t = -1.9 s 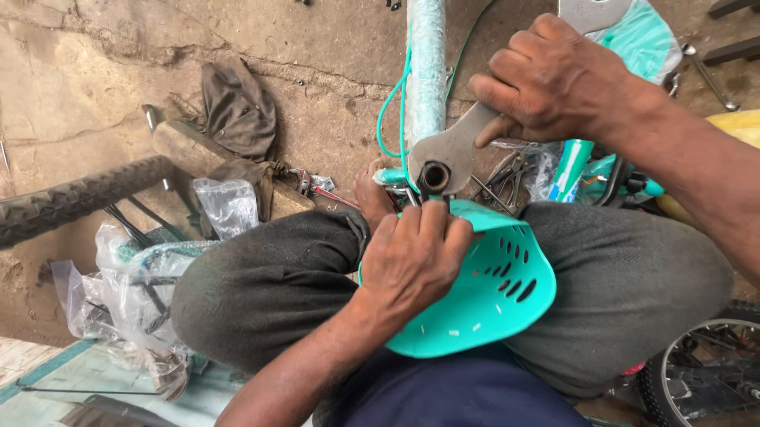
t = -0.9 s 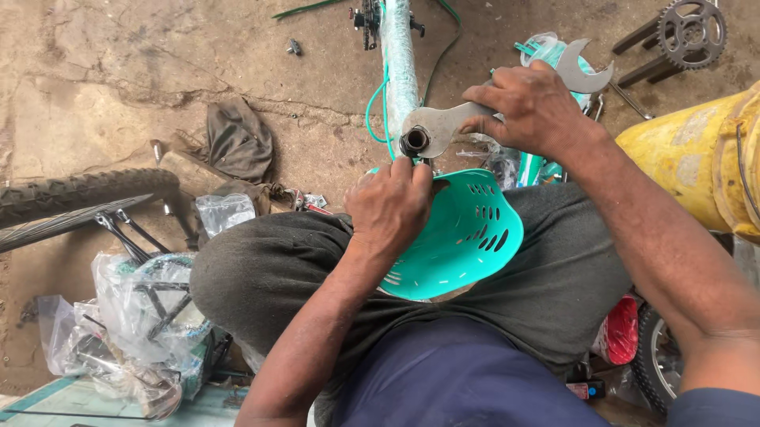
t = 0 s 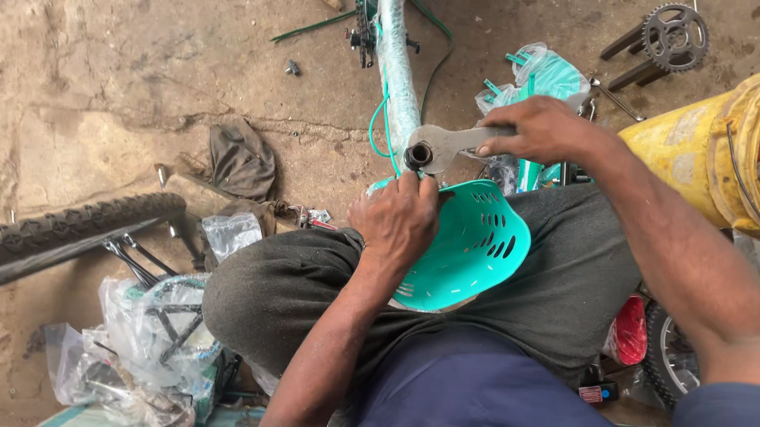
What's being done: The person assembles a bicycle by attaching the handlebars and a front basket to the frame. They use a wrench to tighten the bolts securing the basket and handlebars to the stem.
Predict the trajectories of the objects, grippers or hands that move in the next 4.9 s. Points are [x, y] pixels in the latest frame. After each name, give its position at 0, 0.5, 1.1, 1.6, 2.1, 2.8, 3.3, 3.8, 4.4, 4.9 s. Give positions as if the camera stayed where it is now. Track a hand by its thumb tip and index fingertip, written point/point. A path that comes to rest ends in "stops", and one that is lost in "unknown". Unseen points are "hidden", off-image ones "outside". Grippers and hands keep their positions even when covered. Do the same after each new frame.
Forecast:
large flat steel wrench: [505, 139] [509, 147] [491, 107] [465, 137] [444, 161] stops
teal bicycle frame: [397, 71] [397, 60] [402, 83] [411, 51] [401, 47] outside outside outside [401, 37] [401, 51]
teal plastic basket: [454, 249] [458, 247] [440, 232] [425, 191] [431, 229] [560, 60] [524, 62] [388, 190] [424, 233] [436, 227]
left hand: [433, 191]/[423, 194] [432, 182]/[425, 184] [437, 203]/[419, 198] [340, 125]/[352, 144] [366, 149]/[377, 170] [392, 103]/[394, 118] [361, 123]/[375, 139] [358, 159]/[363, 174] [366, 154]/[367, 169] [326, 132]/[330, 139]
right hand: [482, 150]/[487, 125] [477, 152]/[480, 125] [497, 111]/[487, 127] [442, 171]/[443, 173] [436, 181]/[435, 174] [430, 165]/[421, 154] [436, 132]/[439, 119] [410, 193]/[410, 184] [406, 196]/[406, 190] [415, 199]/[415, 195]

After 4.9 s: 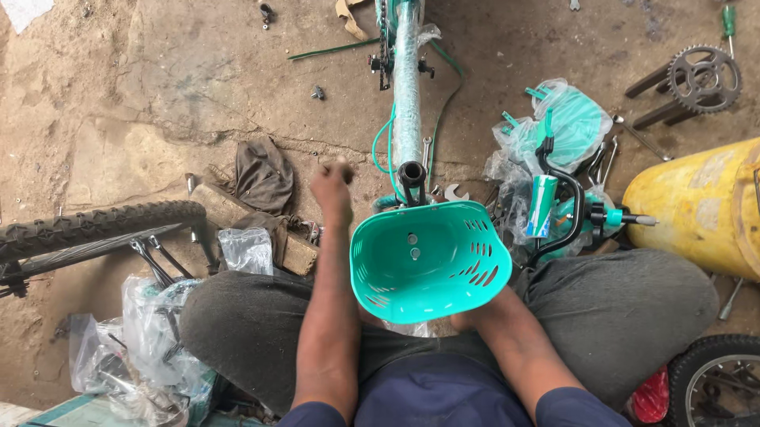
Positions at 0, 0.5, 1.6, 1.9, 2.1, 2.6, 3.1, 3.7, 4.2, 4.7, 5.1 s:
handlebar with teal grips and pad: [555, 208] [555, 208] [676, 103] [727, 115] [596, 100] [570, 32] [597, 66] [519, 56] [532, 99] [519, 87] [507, 93]
left hand: [340, 161]/[343, 168] [415, 168]/[402, 164] [466, 115]/[447, 95] outside/[508, 7] [464, 105]/[492, 131] [457, 167]/[462, 137] [460, 164]/[460, 148] [442, 134]/[443, 116] [418, 157]/[423, 138] [413, 149]/[416, 126] [401, 143]/[406, 108]
right hand: [426, 231]/[426, 227] [521, 168]/[525, 167] [738, 104]/[749, 80] outside [544, 79]/[556, 92] [470, 165]/[491, 79] [479, 163]/[478, 59] [467, 115]/[437, 95] [444, 143]/[417, 126] [447, 128]/[419, 117] [447, 140]/[406, 130]

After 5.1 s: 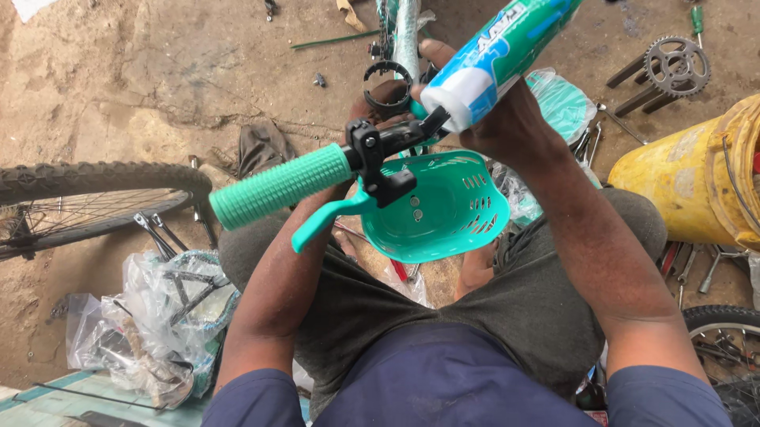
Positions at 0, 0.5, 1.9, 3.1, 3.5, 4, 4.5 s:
handlebar with teal grips and pad: [501, 59] [509, 37] [486, 38] [490, 57] [486, 58] [470, 80] [462, 91]
left hand: [409, 117]/[412, 88] [423, 134]/[422, 93] [402, 124]/[405, 103] [409, 128]/[407, 101] [406, 131]/[410, 105] [370, 134]/[354, 89] [356, 124]/[382, 111]
right hand: [451, 104]/[420, 88] [475, 87]/[439, 72] [457, 88]/[432, 87] [450, 101]/[421, 79] [456, 107]/[426, 95] [439, 123]/[414, 86] [437, 149]/[414, 118]

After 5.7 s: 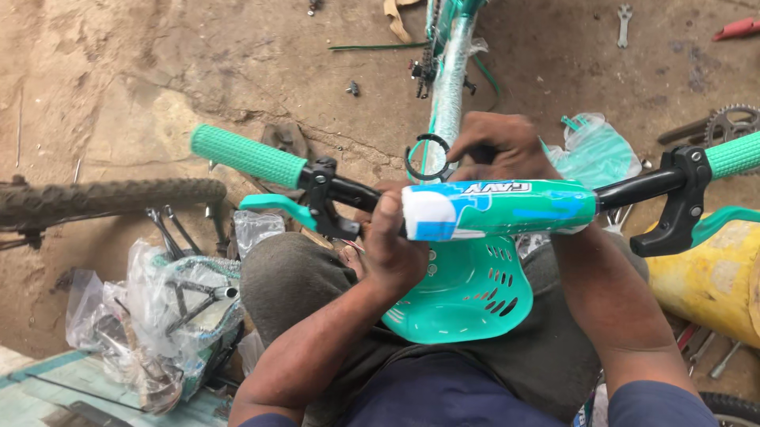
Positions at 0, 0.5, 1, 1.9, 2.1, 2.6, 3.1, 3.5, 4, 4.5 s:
handlebar with teal grips and pad: [496, 209] [487, 217] [488, 224] [493, 220] [488, 219] [491, 219] [488, 219] [490, 221] [483, 221] [476, 227]
left hand: [387, 203]/[418, 199] [379, 210]/[408, 206] [379, 210]/[406, 215] [382, 205]/[415, 206] [380, 204]/[410, 205] [379, 204]/[408, 205] [381, 204]/[409, 207] [381, 204]/[411, 204] [373, 205]/[399, 206] [353, 217]/[393, 200]
right hand: [456, 180]/[451, 159] [461, 189]/[449, 175] [456, 194]/[449, 172] [463, 199]/[454, 179] [458, 193]/[453, 176] [459, 192]/[452, 174] [461, 194]/[451, 175] [467, 197]/[454, 177] [504, 81]/[497, 88] [434, 94]/[443, 91]

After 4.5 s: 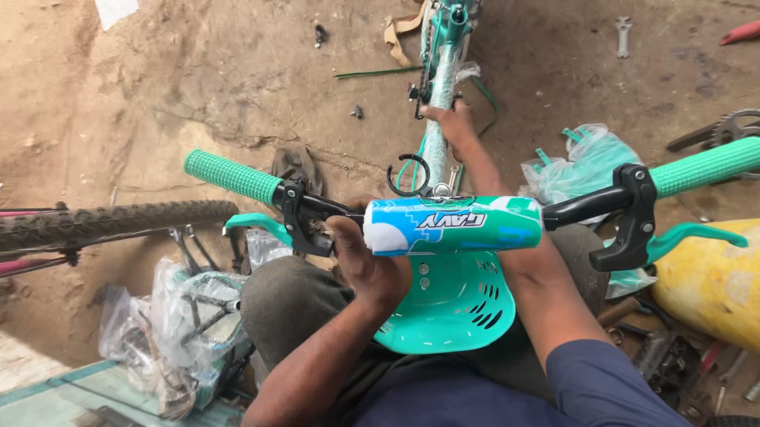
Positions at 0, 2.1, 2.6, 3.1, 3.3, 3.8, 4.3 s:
teal bicycle frame: [441, 101] [503, 143] [483, 134] [444, 116] [419, 133] [449, 133] [474, 133]
teal plastic basket: [445, 297] [293, 195] [277, 181] [245, 152] [240, 158] [245, 157] [249, 155]
handlebar with teal grips and pad: [454, 225] hidden hidden [316, 179] [316, 187] [326, 171] [334, 158]
small open-ended spanner: hidden hidden hidden hidden [425, 288] [419, 125] [393, 105]
right hand: [431, 101]/[441, 98] [477, 131]/[471, 134] [438, 283]/[427, 272] [426, 305]/[419, 299] [413, 295]/[414, 292] [421, 124]/[454, 78] [391, 102]/[408, 63]

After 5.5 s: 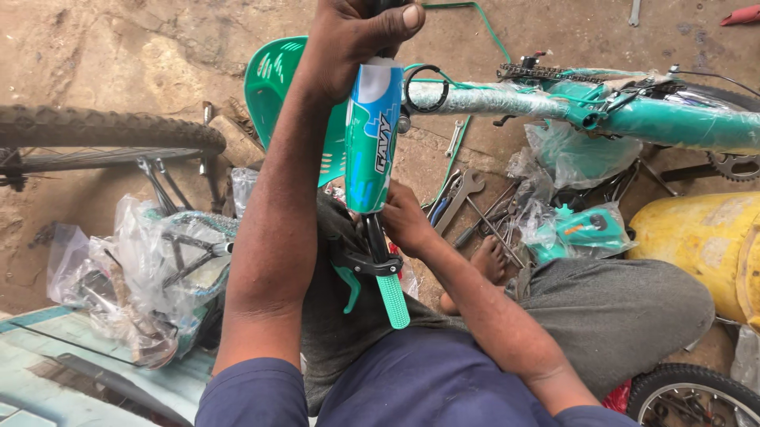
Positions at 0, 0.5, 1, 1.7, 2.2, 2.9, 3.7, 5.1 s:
teal bicycle frame: [528, 103] [537, 106] [530, 94] [525, 94] [538, 100] [546, 99] [546, 99] [531, 102]
handlebar with teal grips and pad: [373, 136] [367, 148] stops
metal socket wrench: [389, 196] [404, 144] [403, 136] [447, 138] [419, 125] [412, 114] [411, 118] [418, 252]
left hand: [415, 20]/[399, 31] [408, 29]/[398, 35] [405, 32]/[395, 37] [404, 30]/[390, 38] [401, 35]/[386, 44] [399, 37]/[385, 44] [398, 42]/[382, 47] [406, 29]/[386, 38]
right hand: [368, 200]/[358, 196] [391, 142]/[394, 126] [391, 125]/[404, 118] [435, 145]/[431, 135] [433, 134]/[424, 135] [425, 122]/[416, 125] [418, 129]/[416, 125] [410, 240]/[400, 244]

